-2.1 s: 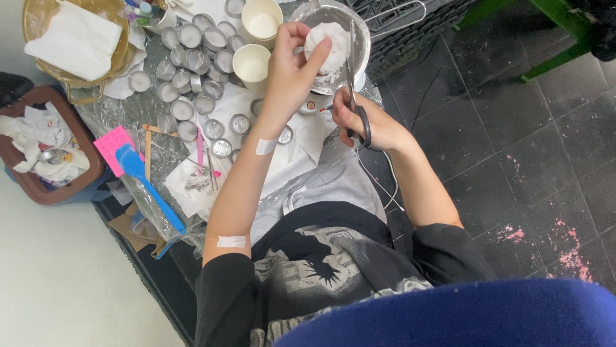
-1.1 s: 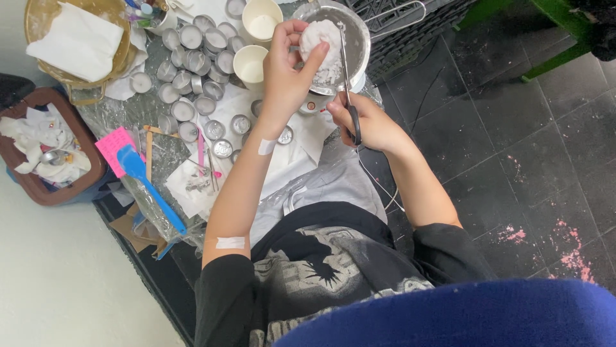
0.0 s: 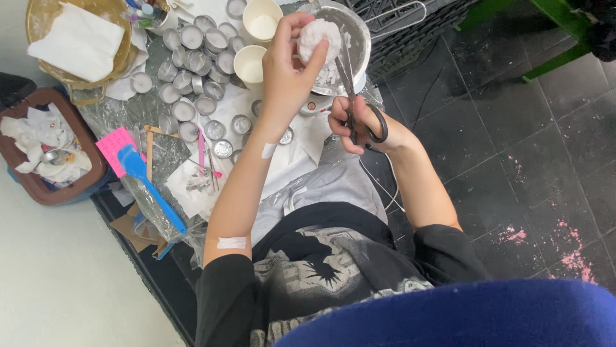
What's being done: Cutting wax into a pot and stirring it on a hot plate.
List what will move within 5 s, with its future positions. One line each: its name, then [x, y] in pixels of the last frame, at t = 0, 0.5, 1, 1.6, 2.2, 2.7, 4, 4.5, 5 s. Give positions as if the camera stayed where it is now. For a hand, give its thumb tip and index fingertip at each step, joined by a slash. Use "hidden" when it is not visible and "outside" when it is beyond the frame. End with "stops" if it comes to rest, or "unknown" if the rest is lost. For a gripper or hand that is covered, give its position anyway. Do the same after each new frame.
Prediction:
black-handled scissors: [353, 98] [354, 99] [357, 99] [354, 98] [369, 106] [362, 107] [281, 78] [323, 85] [331, 94]
white lump of wax: [320, 41] [321, 45] [316, 42] [335, 30] [288, 39] [301, 50] [230, 56] [247, 68] [249, 11]
white paper cup: [251, 65] [251, 65] [251, 65] [251, 65] [251, 65] [251, 65] [251, 65] [251, 67] [252, 10]
left hand: [325, 43]/[310, 19] [327, 46]/[319, 19] [323, 43]/[313, 15] [347, 31]/outside [287, 37]/[273, 15] [298, 55]/[288, 29] [248, 72]/[218, 38] [260, 87]/[234, 39] [265, 32]/outside
right hand: [366, 94]/[348, 122] [373, 92]/[348, 122] [366, 107]/[350, 124] [343, 101]/[350, 123] [350, 123]/[355, 126] [345, 128]/[353, 127] [268, 101]/[279, 90] [307, 112]/[318, 102] [315, 123]/[325, 115]

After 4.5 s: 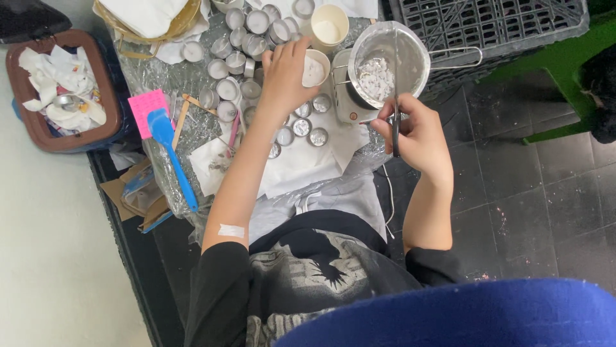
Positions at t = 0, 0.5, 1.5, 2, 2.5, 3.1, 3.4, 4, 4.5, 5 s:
black-handled scissors: [396, 104] [398, 114] [429, 100] [441, 106] [434, 105] [433, 109] [433, 109] [429, 113] [426, 124] [432, 123]
white lump of wax: [311, 69] [329, 19] [346, 30] stops
white paper cup: [313, 69] [331, 18] [346, 29] stops
left hand: [316, 90]/[308, 40] [335, 41]/outside [413, 70]/[410, 63] [411, 50]/[412, 53] [421, 84]/[414, 51] [405, 60]/[405, 59] [407, 66]/[413, 64] [414, 74]/[414, 71] [406, 50]/[407, 55] [388, 77]/[415, 71]
right hand: [373, 125]/[385, 118] [375, 137]/[386, 132] [410, 129]/[438, 105] [429, 135]/[452, 114] [425, 134]/[444, 107] [433, 139]/[444, 114] [421, 135]/[444, 113] [458, 124]/[403, 118] [452, 142]/[401, 139] [461, 139]/[406, 137]

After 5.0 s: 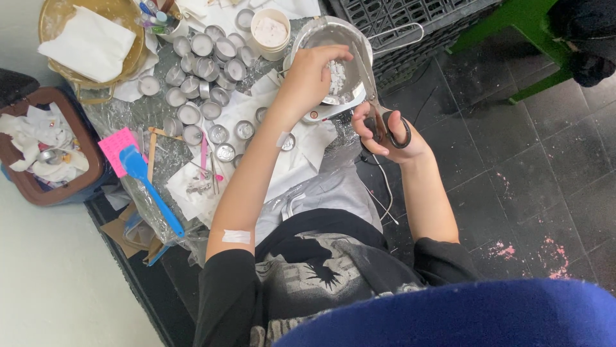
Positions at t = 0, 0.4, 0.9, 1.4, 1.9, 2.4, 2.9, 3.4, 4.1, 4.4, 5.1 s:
black-handled scissors: [374, 102] [370, 95] [362, 96] [374, 99] [363, 104] [359, 103] [364, 98] [372, 95] [360, 107] [363, 101] [368, 103]
left hand: [323, 66]/[348, 54] [362, 76]/[353, 40] [341, 45]/[345, 44] [324, 58]/[345, 44] [309, 22]/[343, 30] [287, 24]/[328, 29] [271, 26]/[320, 32] [282, 34]/[335, 37] [271, 30]/[326, 11] [268, 41]/[323, 15] [244, 34]/[321, 18]
right hand: [402, 112]/[356, 121] [412, 97]/[347, 113] [399, 100]/[340, 114] [410, 106]/[350, 115] [383, 115]/[339, 123] [371, 112]/[339, 119] [361, 108]/[342, 108] [379, 109]/[350, 109] [375, 128]/[341, 127] [371, 114]/[344, 118] [372, 118]/[346, 112]

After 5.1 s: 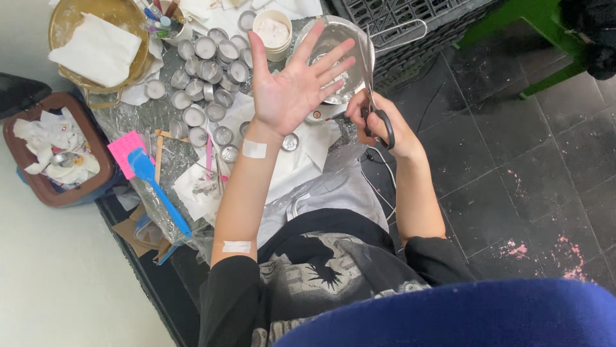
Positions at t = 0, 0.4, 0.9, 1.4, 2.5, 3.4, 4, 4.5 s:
black-handled scissors: [372, 104] [351, 114] [371, 103] [360, 110] [168, 172] stops
blue silicone spatula: [153, 182] [153, 182] [153, 182] [153, 182] [153, 182] [132, 179] [303, 120] [318, 123]
left hand: [248, 37]/[324, 19] [242, 35]/[323, 10] [336, 65]/[345, 49] [352, 129]/[347, 80] [180, 173]/[140, 168] [137, 192]/[127, 189] [299, 135]/[300, 125] [316, 130]/[312, 121]
right hand: [375, 119]/[350, 113] [350, 145]/[336, 129] [352, 119]/[350, 110] [339, 145]/[340, 124] [271, 156]/[246, 144] [356, 109]/[356, 73] [337, 83]/[320, 85] [351, 77]/[349, 93]

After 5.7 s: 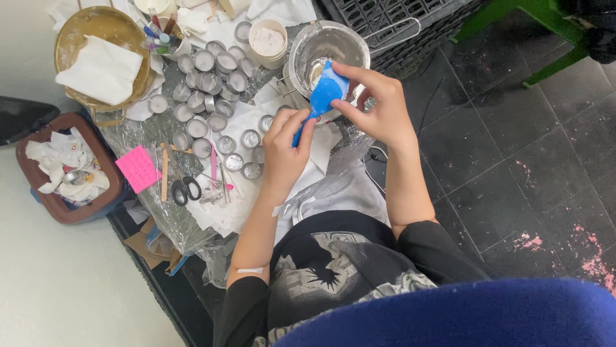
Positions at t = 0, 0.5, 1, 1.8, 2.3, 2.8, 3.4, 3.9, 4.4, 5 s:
blue silicone spatula: [313, 115] [312, 99] [311, 94] [311, 97] [314, 98] [307, 95] [313, 96] [313, 92] [307, 95] [312, 96]
left hand: [314, 121]/[308, 111] [313, 106]/[309, 97] [312, 99]/[307, 91] [314, 104]/[307, 95] [316, 107]/[309, 99] [306, 101]/[302, 92] [313, 103]/[314, 97] [312, 101]/[325, 98] [303, 98]/[323, 102] [310, 103]/[327, 107]
right hand: [333, 103]/[334, 65] [336, 75]/[335, 51] [338, 57]/[343, 57] [328, 78]/[327, 46] [344, 46]/[341, 46] [346, 68]/[342, 59] [348, 68]/[340, 70] [354, 53]/[350, 58] [366, 42]/[366, 43] [325, 89]/[326, 48]

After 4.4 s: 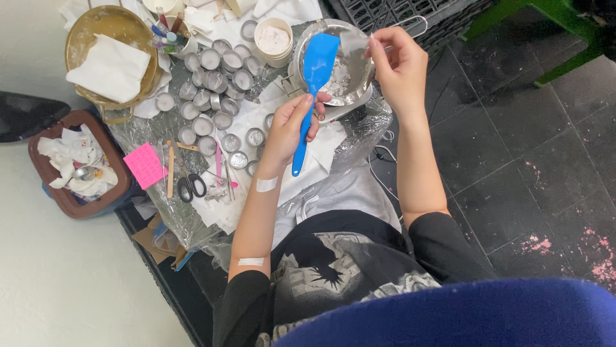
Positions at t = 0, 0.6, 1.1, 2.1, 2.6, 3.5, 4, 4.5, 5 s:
blue silicone spatula: [312, 93] [317, 95] [321, 94] [324, 89] [324, 89] [318, 93] [315, 97] [310, 94] [306, 92]
left hand: [308, 97]/[328, 100] [314, 102]/[332, 105] [321, 105]/[329, 99] [326, 106]/[320, 83] [323, 105]/[319, 80] [311, 112]/[317, 83] [310, 114]/[314, 88] [305, 109]/[300, 81] [307, 104]/[294, 77]
right hand: [371, 40]/[371, 41] [330, 87]/[331, 46] [333, 86]/[337, 50] [341, 71]/[341, 69] [345, 66]/[342, 65] [345, 61]/[342, 43] [362, 47]/[356, 41] [360, 52]/[351, 37] [356, 62]/[346, 37]

